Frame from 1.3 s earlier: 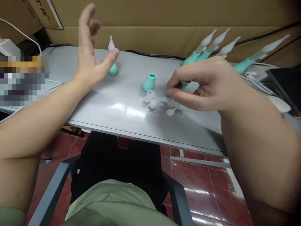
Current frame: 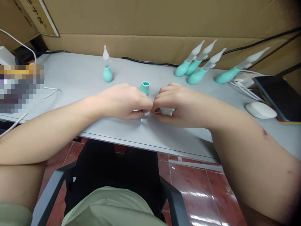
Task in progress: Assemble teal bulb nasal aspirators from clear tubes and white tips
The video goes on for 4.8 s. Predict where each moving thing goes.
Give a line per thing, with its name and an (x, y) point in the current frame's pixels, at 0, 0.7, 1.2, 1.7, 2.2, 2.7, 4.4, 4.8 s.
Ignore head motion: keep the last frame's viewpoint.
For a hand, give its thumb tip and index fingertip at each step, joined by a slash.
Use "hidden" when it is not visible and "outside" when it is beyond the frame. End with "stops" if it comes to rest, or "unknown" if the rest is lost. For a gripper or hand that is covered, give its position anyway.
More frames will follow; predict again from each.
white silicone tip: hidden (152, 91) (154, 85) (154, 85) (154, 87) (153, 90) hidden hidden
left hand: (139, 107)/(140, 113) (163, 99)/(159, 92) (151, 83)/(148, 85) (151, 86)/(151, 83) (154, 86)/(154, 90) (155, 94)/(150, 93) unknown
right hand: (155, 111)/(151, 117) (150, 89)/(166, 82) (152, 89)/(162, 80) (148, 86)/(159, 81) (149, 94)/(159, 83) (155, 94)/(162, 87) (153, 101)/(153, 109) (151, 105)/(148, 113)

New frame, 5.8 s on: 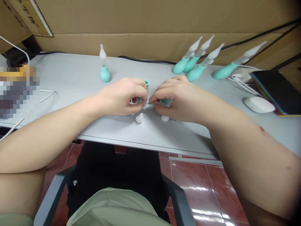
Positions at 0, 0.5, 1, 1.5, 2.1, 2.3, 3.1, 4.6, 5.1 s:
clear plastic tube: (145, 103) (151, 93) (152, 93) (153, 91) (154, 91) (154, 92) (153, 93) (159, 95) (156, 98)
left hand: (138, 101)/(142, 108) (150, 95)/(144, 100) (152, 99)/(148, 98) (153, 96)/(147, 96) (155, 96)/(148, 96) (155, 97)/(148, 95) (156, 97)/(144, 94) (163, 101)/(148, 93) (170, 102)/(150, 100)
right hand: (157, 103)/(150, 109) (143, 96)/(160, 89) (153, 95)/(157, 91) (156, 90)/(157, 90) (153, 86)/(156, 90) (154, 87)/(155, 91) (154, 92)/(160, 87) (165, 98)/(162, 91) (159, 98)/(162, 92)

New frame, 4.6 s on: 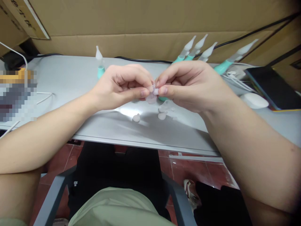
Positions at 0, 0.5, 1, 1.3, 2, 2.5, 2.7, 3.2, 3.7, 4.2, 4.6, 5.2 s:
clear plastic tube: (152, 94) (150, 97) (153, 80) (161, 74) (159, 77) (153, 84) (152, 86) (148, 90) (149, 87) (150, 86) (148, 84) (146, 86)
teal rubber bulb: hidden hidden (139, 93) (139, 93) (144, 98) (140, 98) (138, 101) (136, 102) (136, 100) (134, 93) (133, 95) (131, 94)
left hand: (155, 99)/(143, 93) (161, 100)/(145, 99) (155, 77)/(145, 79) (142, 89)/(145, 66) (153, 100)/(151, 94) (157, 98)/(149, 99) (157, 100)/(144, 103) (158, 105)/(140, 103) (157, 103)/(137, 101) (148, 99)/(141, 102) (150, 97)/(141, 101) (148, 95)/(136, 99)
right hand: (156, 97)/(155, 90) (152, 96)/(156, 91) (141, 95)/(143, 76) (155, 78)/(155, 70) (159, 72)/(160, 71) (140, 82)/(159, 77) (138, 87)/(158, 81) (139, 93)/(156, 85) (136, 89)/(157, 85) (143, 82)/(157, 79) (136, 83)/(151, 81) (136, 87)/(152, 85)

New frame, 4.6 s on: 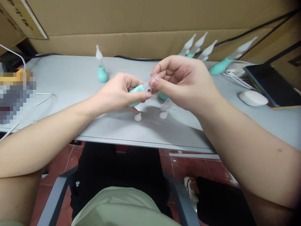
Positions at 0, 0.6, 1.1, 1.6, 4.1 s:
white silicone tip: (138, 117) (138, 117) (138, 117) (138, 117) (151, 87)
clear plastic tube: (150, 83) (148, 85) (147, 90) (147, 86) hidden
left hand: (152, 96)/(142, 101) (150, 94)/(138, 99) (150, 100)/(137, 102) (150, 95)/(145, 94) unknown
right hand: (138, 83)/(153, 80) (138, 87)/(154, 85) (135, 100)/(154, 94) (134, 90)/(148, 85) (152, 86)/(148, 88)

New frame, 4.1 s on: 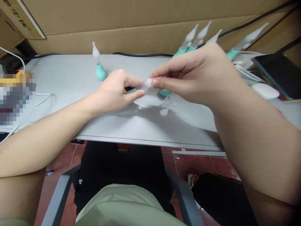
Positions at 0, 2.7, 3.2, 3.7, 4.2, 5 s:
white silicone tip: (150, 82) (128, 51) stops
white silicone tip: (164, 112) (153, 94) (154, 75) (154, 73) (155, 73) (154, 79)
right hand: (150, 81)/(147, 84) (167, 89)/(172, 85) (153, 75)/(158, 72) (151, 76)/(161, 67) (150, 67)/(160, 75) (149, 84)/(160, 74)

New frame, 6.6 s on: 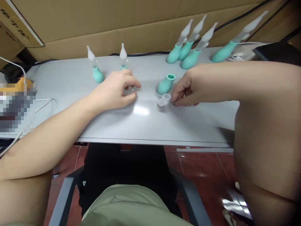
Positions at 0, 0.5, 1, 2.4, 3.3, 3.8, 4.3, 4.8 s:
clear plastic tube: (164, 100) (164, 99) (152, 81) (150, 81) (151, 82) (149, 80) (147, 79) (147, 76)
left hand: (131, 91)/(140, 90) (148, 96)/(162, 103) (149, 86)/(144, 83) (150, 81)/(141, 80) (156, 79)/(141, 81) (155, 75)/(144, 73) (153, 76)/(147, 63) (153, 72)/(143, 57)

